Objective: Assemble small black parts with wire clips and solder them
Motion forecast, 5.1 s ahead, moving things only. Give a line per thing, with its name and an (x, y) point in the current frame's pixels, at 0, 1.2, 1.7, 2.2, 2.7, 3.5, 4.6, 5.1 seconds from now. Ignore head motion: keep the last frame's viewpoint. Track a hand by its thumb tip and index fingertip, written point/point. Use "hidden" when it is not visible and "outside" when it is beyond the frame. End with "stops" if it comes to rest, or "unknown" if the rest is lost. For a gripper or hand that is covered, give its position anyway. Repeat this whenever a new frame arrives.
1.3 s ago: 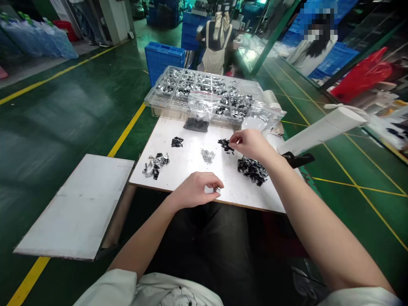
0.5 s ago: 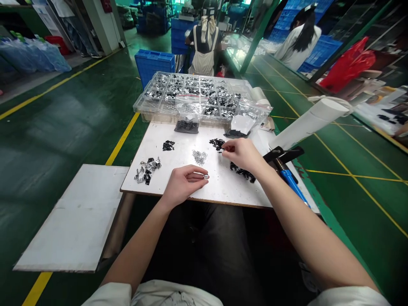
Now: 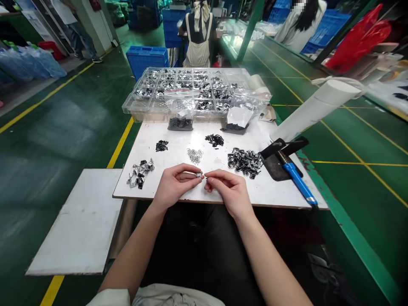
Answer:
right hand: (209, 178)/(206, 176) (209, 178)/(204, 177) (207, 180)/(209, 176) (204, 178)/(207, 180) (205, 180)/(199, 171) (205, 180)/(202, 175) stops

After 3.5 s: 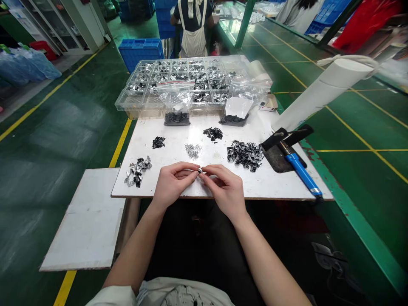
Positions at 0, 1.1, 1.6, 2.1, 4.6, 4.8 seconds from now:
small shiny metal clip: (200, 171) (202, 172) (201, 173) (202, 177) (224, 181) (222, 181)
left hand: (200, 174)/(200, 170) (202, 174)/(203, 170) (201, 175)/(205, 172) (202, 179)/(202, 174) (217, 136)/(223, 141) (204, 126)/(210, 128)
right hand: (203, 176)/(199, 171) (208, 175)/(201, 168) (208, 180)/(202, 170) (207, 186)/(205, 177) (230, 188)/(227, 179) (231, 188)/(227, 178)

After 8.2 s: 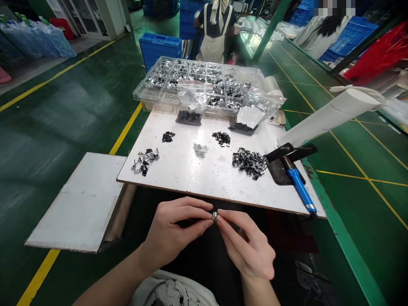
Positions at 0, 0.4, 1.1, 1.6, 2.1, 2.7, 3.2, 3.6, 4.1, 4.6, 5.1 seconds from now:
blue-handled soldering iron: (293, 175) (293, 175) (293, 175) (293, 175) (293, 175) (293, 173) (325, 211) (252, 189) (250, 186) stops
small shiny metal clip: (214, 216) (217, 218) (212, 209) (204, 169) stops
small black plastic piece: (213, 212) (216, 215) (211, 207) (204, 169) stops
left hand: (210, 220)/(216, 220) (215, 223)/(217, 219) (209, 214)/(214, 212) (205, 173)/(206, 166) (208, 174)/(209, 165) (206, 175)/(205, 164) stops
right hand: (221, 220)/(214, 217) (221, 221)/(223, 217) (217, 214)/(214, 206) (209, 172)/(205, 168) (207, 169)/(209, 165) (298, 177)/(309, 178) (306, 225)/(314, 215) (253, 200)/(256, 182) (251, 193)/(255, 178) stops

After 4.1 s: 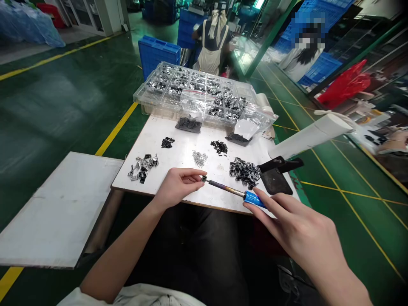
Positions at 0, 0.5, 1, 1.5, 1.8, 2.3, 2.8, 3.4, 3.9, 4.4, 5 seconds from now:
blue-handled soldering iron: (250, 197) (248, 198) (248, 197) (248, 198) (247, 197) (251, 198) (248, 199) (246, 204) (244, 205) (317, 212) (284, 182)
right hand: (252, 204)/(256, 189) (249, 205)/(253, 192) (251, 205)/(256, 192) (249, 205)/(254, 192) (248, 204)/(254, 194) (252, 206)/(257, 193) (249, 206)/(255, 193) (245, 213)/(254, 200) (242, 214)/(252, 206) (306, 213)/(318, 216) (269, 189)/(269, 184)

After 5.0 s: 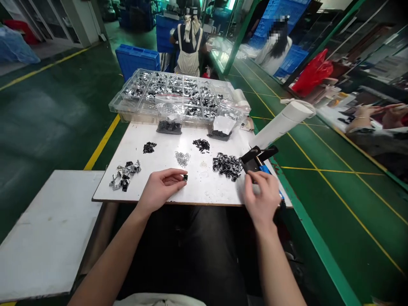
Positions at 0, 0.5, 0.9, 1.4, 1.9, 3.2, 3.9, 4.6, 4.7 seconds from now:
small shiny metal clip: (185, 178) (233, 167) hidden hidden hidden hidden hidden hidden hidden
small shiny metal clip: hidden hidden hidden (123, 185) (124, 189) (180, 176) stops
small black plastic piece: (186, 178) (233, 167) hidden hidden hidden hidden hidden hidden hidden
left hand: (187, 183)/(187, 174) (231, 171)/(234, 166) (211, 182)/(212, 174) (131, 186)/(125, 178) (127, 188)/(129, 184) (182, 178)/(183, 176) stops
right hand: (249, 179)/(249, 174) (245, 183)/(246, 200) (241, 187)/(245, 205) (240, 186)/(245, 206) (238, 187)/(246, 207) (192, 157)/(190, 163) (188, 157)/(186, 160) (187, 158)/(183, 160) (188, 158)/(183, 160)

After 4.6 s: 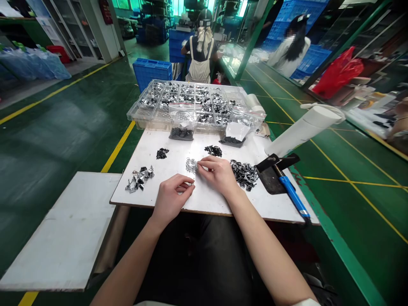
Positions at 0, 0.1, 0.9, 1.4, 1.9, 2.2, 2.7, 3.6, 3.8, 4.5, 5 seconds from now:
tiny wire spring: (197, 164) (198, 164) (200, 163) (197, 182) (199, 183) (199, 184) (198, 184) (197, 183) (197, 184) hidden hidden
right hand: (199, 165)/(195, 167) (200, 165)/(195, 167) (204, 165)/(201, 165) (199, 180)/(198, 180) (199, 185)/(200, 184) (199, 185)/(201, 184) (198, 186)/(198, 184) (198, 186)/(198, 184) (199, 186)/(198, 184) (198, 184)/(194, 183) (197, 185)/(191, 182)

